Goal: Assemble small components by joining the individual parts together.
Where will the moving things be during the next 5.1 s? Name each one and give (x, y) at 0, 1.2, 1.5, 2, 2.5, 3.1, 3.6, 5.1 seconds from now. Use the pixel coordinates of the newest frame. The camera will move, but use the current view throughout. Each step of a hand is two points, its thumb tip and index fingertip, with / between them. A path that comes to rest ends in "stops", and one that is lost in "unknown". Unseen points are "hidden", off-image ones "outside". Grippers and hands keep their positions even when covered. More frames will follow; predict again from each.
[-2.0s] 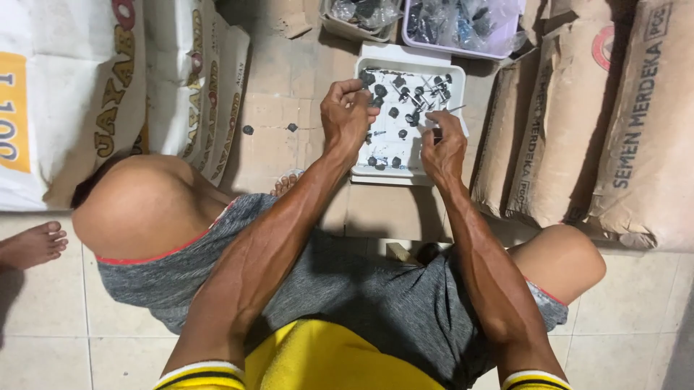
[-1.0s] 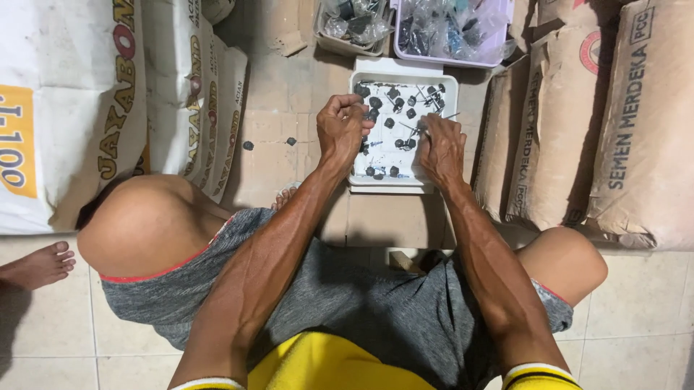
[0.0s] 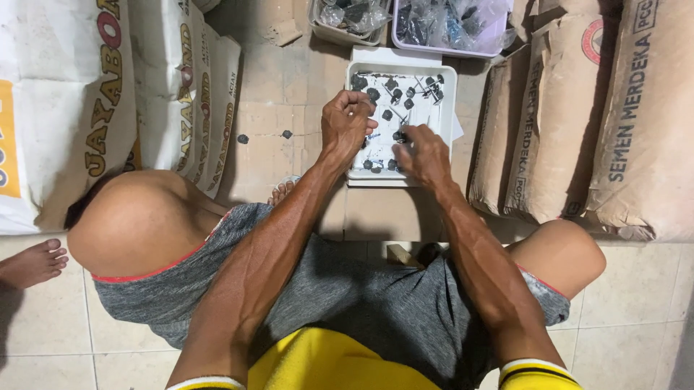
small black component with metal pin: hidden (413, 115) (415, 127) (409, 124) (382, 91) hidden hidden hidden
small black component with metal pin: hidden hidden hidden hidden hidden (409, 122) (410, 129) (386, 115)
left hand: (366, 106)/(370, 98) (398, 122)/(403, 125) (404, 134)/(404, 137) (409, 130)/(406, 121) (381, 91)/(385, 90) (394, 124)/(401, 123) (396, 126)/(401, 131) (388, 123)/(390, 112)
right hand: (399, 147)/(401, 131) (421, 119)/(422, 112) (428, 139)/(422, 131) (416, 118)/(418, 112) (412, 142)/(405, 130) (417, 130)/(417, 120) (422, 134)/(421, 122) (427, 136)/(430, 126)

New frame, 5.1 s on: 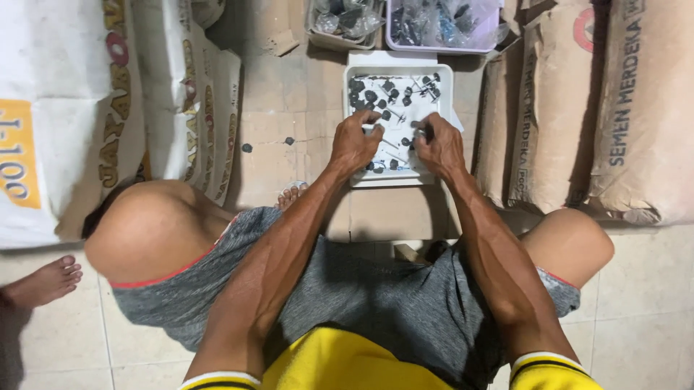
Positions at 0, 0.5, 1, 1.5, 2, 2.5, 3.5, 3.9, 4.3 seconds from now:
small black component with metal pin: hidden (406, 122) (398, 134) (377, 109) hidden hidden hidden hidden hidden
small black component with metal pin: hidden hidden hidden hidden hidden hidden (466, 86) (433, 105) (445, 93)
left hand: (379, 127)/(380, 116) (388, 132)/(396, 136) (401, 132)/(399, 129) (377, 111)/(378, 110) (375, 118)/(379, 116) (385, 124)/(393, 122) (446, 87)/(444, 91) (418, 107)/(415, 112) (447, 92)/(443, 81)
right hand: (419, 137)/(422, 127) (416, 128)/(411, 119) (399, 136)/(401, 125) (417, 136)/(406, 114) (405, 145)/(407, 134) (400, 141)/(401, 129) (478, 97)/(477, 84) (444, 111)/(445, 97) (445, 97)/(447, 87)

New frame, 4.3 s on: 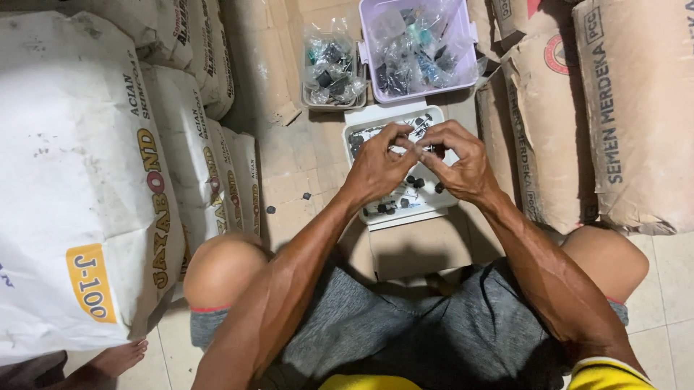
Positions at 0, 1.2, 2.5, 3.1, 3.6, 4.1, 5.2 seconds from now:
left hand: (417, 150)/(413, 137) (404, 130)/(404, 120) (419, 138)/(414, 138) (403, 162)/(401, 156) (408, 143)/(410, 133) (411, 154)/(418, 138) (392, 172)/(396, 141)
right hand: (419, 152)/(418, 143) (397, 166)/(405, 150) (412, 148)/(415, 145) (444, 134)/(442, 134) (407, 151)/(408, 135) (431, 157)/(425, 153) (391, 157)/(392, 152)

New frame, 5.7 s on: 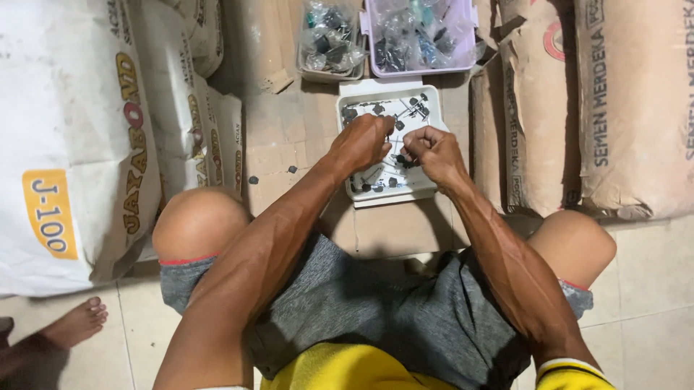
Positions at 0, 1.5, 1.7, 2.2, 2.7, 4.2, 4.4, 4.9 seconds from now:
small black component with metal pin: hidden (405, 132) (401, 141) (395, 145) hidden hidden hidden hidden
left hand: (385, 146)/(389, 136) (390, 136)/(387, 135) (392, 141)/(388, 140) (394, 148)/(393, 147) (382, 146)/(381, 131) (377, 138)/(377, 144) (379, 143)/(378, 149) (396, 147)/(400, 132)
right hand: (405, 139)/(405, 140) (416, 129)/(417, 123) (410, 141)/(411, 135) (398, 147)/(400, 138) (401, 147)/(400, 122) (410, 135)/(410, 123) (409, 142)/(406, 131) (401, 138)/(403, 135)

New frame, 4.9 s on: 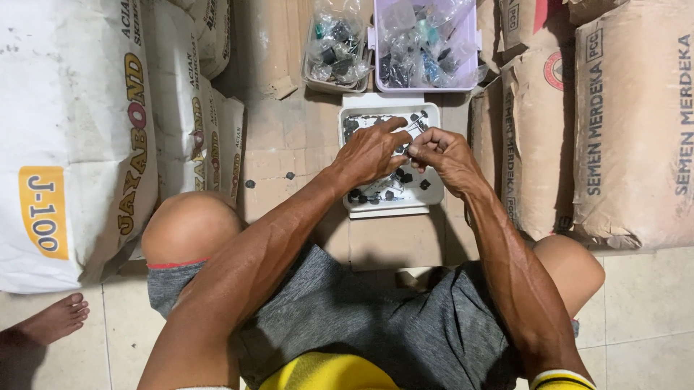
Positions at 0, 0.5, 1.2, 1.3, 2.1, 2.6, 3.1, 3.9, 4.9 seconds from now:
left hand: (404, 158)/(409, 144) (374, 156)/(373, 156) (373, 169)/(373, 166) (377, 156)/(376, 157) (379, 147)/(377, 153) (381, 154)/(379, 163) (391, 158)/(392, 154) (391, 128)/(390, 114) (394, 148)/(390, 147)
right hand: (410, 150)/(411, 147) (414, 159)/(409, 158) (412, 159)/(413, 160) (411, 162)/(409, 155) (412, 149)/(412, 138) (393, 155)/(395, 147) (403, 156)/(401, 155) (410, 145)/(412, 135) (418, 147)/(418, 134)

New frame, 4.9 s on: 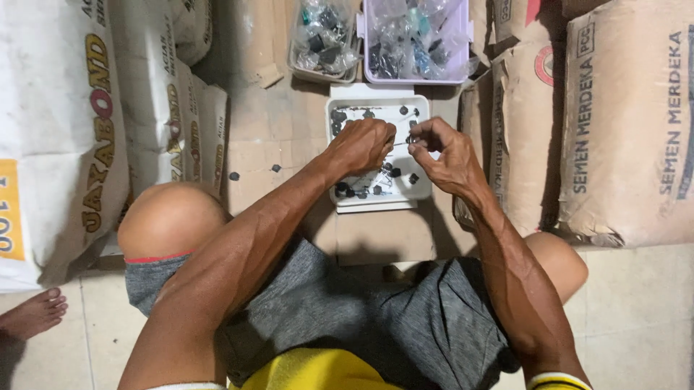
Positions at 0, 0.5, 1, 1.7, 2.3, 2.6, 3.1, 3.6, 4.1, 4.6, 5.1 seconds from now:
small black component with metal pin: (403, 143) (390, 146) (399, 141) hidden hidden hidden hidden hidden hidden hidden hidden
small black component with metal pin: hidden hidden hidden hidden (415, 142) (435, 120) (432, 147) (421, 145) (406, 143) hidden hidden
left hand: (389, 147)/(384, 145) (375, 148)/(376, 156) (395, 149)/(396, 143) (395, 119)/(391, 107) (405, 132)/(406, 136) (420, 127)/(422, 132) (422, 148)/(424, 151) (414, 153)/(422, 141) (379, 162)/(382, 154) (382, 128)/(386, 109) (376, 131)/(372, 123)
right hand: (414, 146)/(413, 133) (396, 150)/(394, 142) (404, 137)/(408, 133) (419, 129)/(415, 116) (420, 145)/(420, 140) (439, 130)/(446, 111) (437, 154)/(441, 145) (424, 146)/(427, 140) (416, 137)/(419, 139) (380, 151)/(378, 147) (374, 153)/(373, 152)

